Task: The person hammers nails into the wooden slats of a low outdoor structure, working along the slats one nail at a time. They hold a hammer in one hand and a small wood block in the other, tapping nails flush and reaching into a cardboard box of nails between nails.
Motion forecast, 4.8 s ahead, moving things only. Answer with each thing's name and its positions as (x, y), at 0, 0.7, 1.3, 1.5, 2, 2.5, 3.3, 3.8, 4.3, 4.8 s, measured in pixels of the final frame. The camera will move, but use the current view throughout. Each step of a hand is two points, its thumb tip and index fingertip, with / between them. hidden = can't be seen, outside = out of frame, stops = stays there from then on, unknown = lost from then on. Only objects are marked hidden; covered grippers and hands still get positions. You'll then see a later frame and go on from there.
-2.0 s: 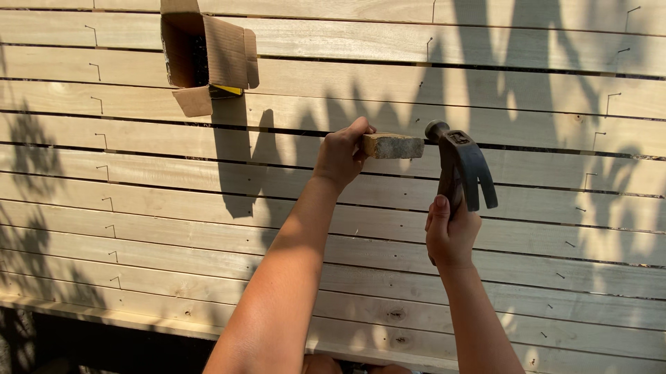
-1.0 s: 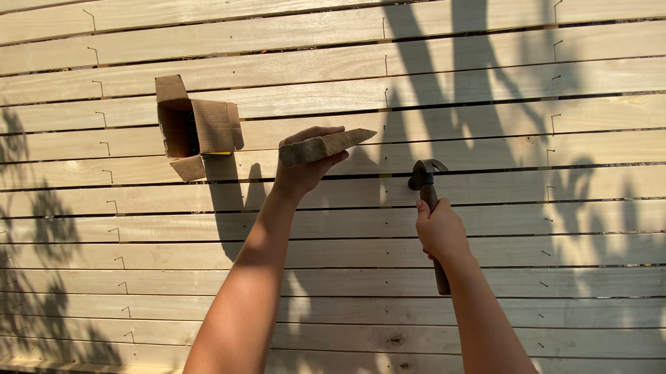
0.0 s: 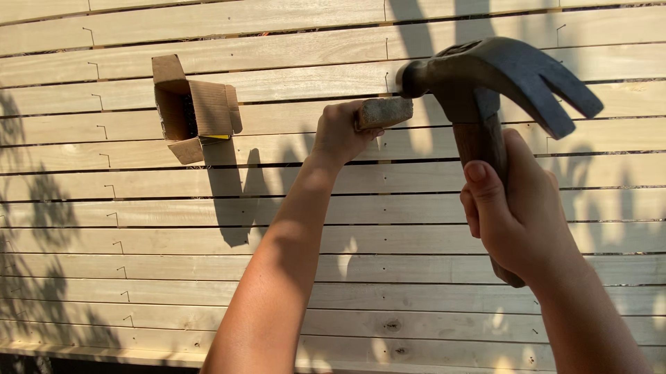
claw hammer with dark wooden handle: (483, 145) (488, 147) (470, 171) (447, 171) (464, 180) (428, 182) (454, 185) (409, 180) (415, 179) (428, 166)
tapered wood block: (379, 114) (381, 126) (381, 128) (377, 129) (382, 128) (382, 110) (378, 117) (378, 112) (368, 111) (365, 112)
left hand: (383, 130)/(376, 110) (378, 138)/(375, 123) (377, 133)/(380, 117) (372, 132)/(380, 118) (372, 135)/(379, 121) (374, 128)/(370, 116) (369, 132)/(369, 117) (368, 133)/(365, 112) (363, 126)/(358, 108) (361, 128)/(361, 110)
right hand: (463, 149)/(463, 158) (486, 161)/(477, 178) (467, 181)/(457, 187) (445, 174)/(446, 184) (459, 182)/(452, 195) (417, 187)/(423, 196) (445, 182)/(441, 196) (396, 183)/(403, 172) (408, 173)/(413, 179) (416, 169)/(422, 179)

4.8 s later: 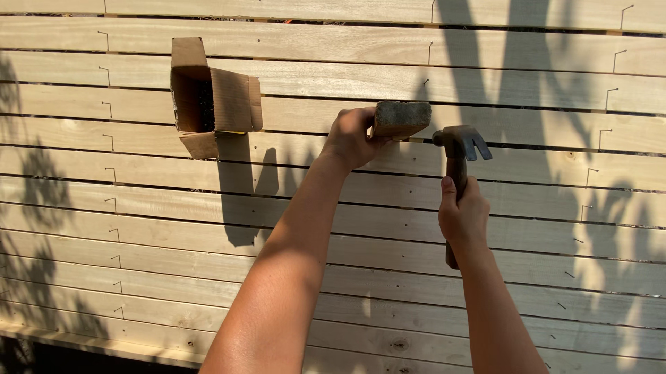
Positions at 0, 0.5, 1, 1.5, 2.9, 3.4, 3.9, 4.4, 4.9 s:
claw hammer with dark wooden handle: (457, 185) (434, 198) (440, 194) (439, 195) (273, 150) (264, 181) (287, 174) (411, 188) (502, 181)
tapered wood block: (399, 121) (397, 124) (411, 113) (320, 133) (239, 238) (240, 236) (241, 237) (237, 236) (233, 236)
left hand: (392, 137)/(394, 118) (367, 108)/(390, 104) (423, 131)/(404, 104) (336, 128)/(331, 113) (268, 243)/(255, 213) (263, 228)/(255, 203) (271, 240)/(257, 202) (263, 242)/(252, 206) (347, 174)/(331, 141)
right hand: (444, 187)/(447, 196) (422, 195)/(434, 204) (429, 188)/(433, 196) (428, 187)/(437, 194) (267, 153)/(284, 148) (262, 176)/(277, 167) (283, 171)/(297, 173) (401, 186)/(414, 199) (490, 183)/(516, 174)

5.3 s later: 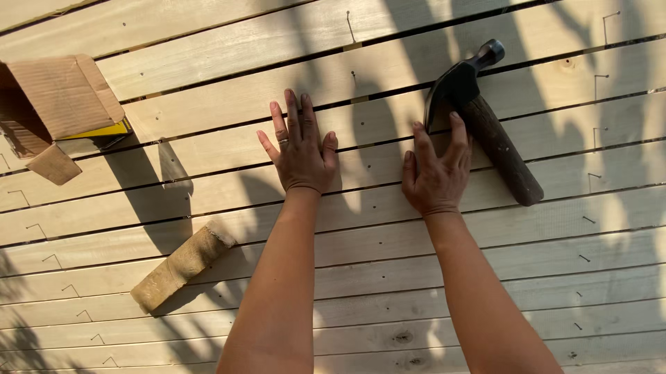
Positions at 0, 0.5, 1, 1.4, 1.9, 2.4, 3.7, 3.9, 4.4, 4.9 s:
claw hammer with dark wooden handle: (484, 125) (484, 125) (484, 125) (484, 125) (484, 125) (476, 100) outside outside outside outside
left hand: (334, 127)/(306, 88) (332, 133)/(305, 95) (330, 138)/(303, 103) (324, 64)/(297, 19) (326, 71)/(302, 27) (328, 80)/(304, 37) (333, 90)/(311, 41) (334, 89)/(313, 43) (336, 83)/(313, 37) (328, 72)/(307, 21)
right hand: (408, 141)/(413, 113) (406, 154)/(412, 119) (402, 159)/(409, 123) (402, 161)/(410, 125) (401, 162)/(410, 127) (458, 123)/(485, 102) (457, 18)/outside (458, 20)/outside (458, 16)/outside outside

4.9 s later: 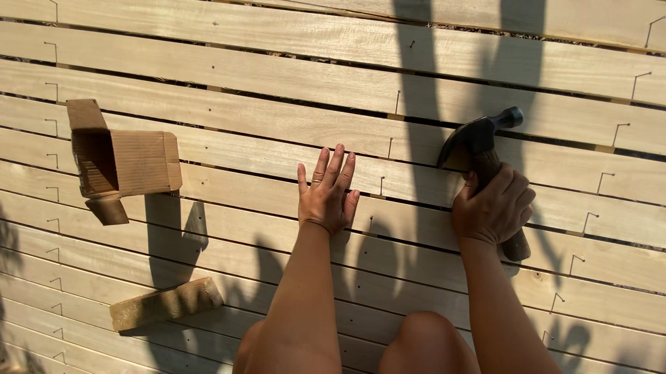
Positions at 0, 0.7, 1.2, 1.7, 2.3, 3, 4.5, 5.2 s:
claw hammer with dark wooden handle: (489, 175) (493, 173) (264, 168) (178, 258) (273, 203) (448, 179) (443, 182) (413, 267)
tapered wood block: (166, 304) (166, 304) (166, 304) (179, 296) (196, 256) (228, 168) (295, 190) (316, 187)
left hand: (355, 190)/(353, 151) (336, 195)/(333, 150) (173, 240)/(174, 213) (202, 299)/(189, 267) (219, 255)/(194, 221) (271, 165)/(229, 143) (334, 191)/(305, 172) (348, 189)/(315, 177)
right hand: (472, 175)/(504, 165) (472, 164)/(507, 155) (256, 161)/(280, 164) (181, 233)/(197, 248) (264, 199)/(278, 203) (439, 162)/(443, 175) (426, 171)/(449, 169) (392, 272)/(421, 248)

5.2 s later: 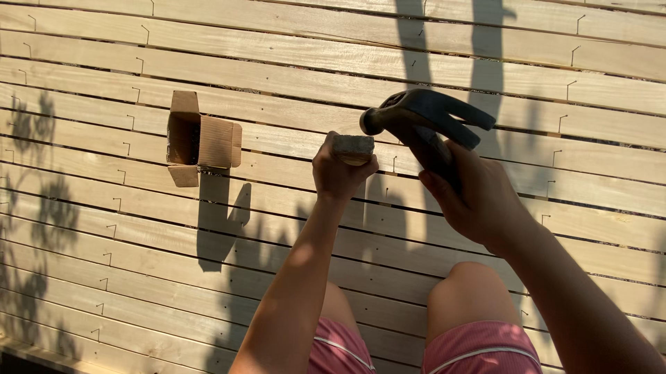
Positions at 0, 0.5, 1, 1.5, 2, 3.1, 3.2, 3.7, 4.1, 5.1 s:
claw hammer with dark wooden handle: (434, 158) (422, 173) (433, 197) (423, 184) (443, 184) (421, 195) (432, 188) (458, 179) (490, 112) (437, 141)
tapered wood block: (352, 152) (349, 159) (344, 154) (343, 147) (342, 147) (337, 152) (336, 163) (344, 130) (355, 109) (374, 123)
left hand: (375, 153)/(351, 145) (374, 160)/(349, 154) (371, 158)/(348, 150) (367, 154)/(344, 142) (369, 154)/(345, 140) (365, 159)/(344, 149) (364, 165)/(343, 155) (370, 136)/(344, 125) (385, 115)/(355, 105) (395, 133)/(367, 122)
right hand: (418, 174)/(435, 163) (411, 190)/(426, 181) (421, 207)/(434, 204) (417, 197)/(423, 184) (435, 195)/(437, 190) (417, 203)/(427, 207) (427, 192)/(436, 204) (454, 168)/(446, 185) (506, 128)/(478, 142) (438, 145)/(450, 173)

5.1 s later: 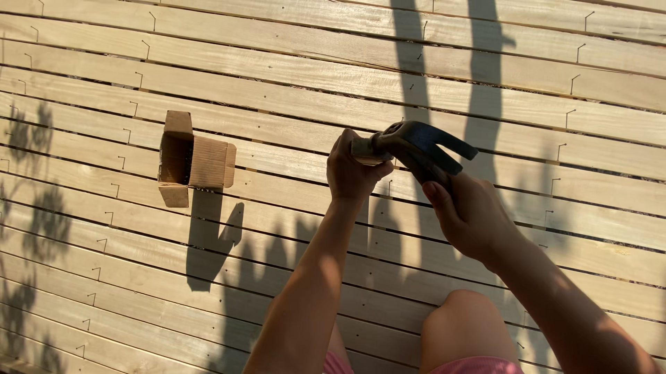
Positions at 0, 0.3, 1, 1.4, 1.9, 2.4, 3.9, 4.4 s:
claw hammer with dark wooden handle: (430, 175) (487, 174) (425, 180) (450, 205) (432, 176) (450, 198) (415, 197) (464, 208)
tapered wood block: (367, 151) (373, 152) (360, 153) (366, 157) (362, 155) (364, 158) (352, 156) (356, 127)
left hand: (390, 159)/(361, 147) (392, 161)/(363, 148) (388, 167)/(358, 153) (386, 165)/(359, 151) (383, 164)/(355, 151) (384, 166)/(356, 149) (376, 161)/(350, 148) (390, 134)/(360, 119)
right hand: (430, 180)/(443, 206) (451, 180)/(445, 187) (422, 190)/(434, 208) (444, 196)/(436, 207) (425, 182)/(427, 200) (441, 215)/(440, 216) (409, 206)/(421, 216) (466, 194)/(452, 210)

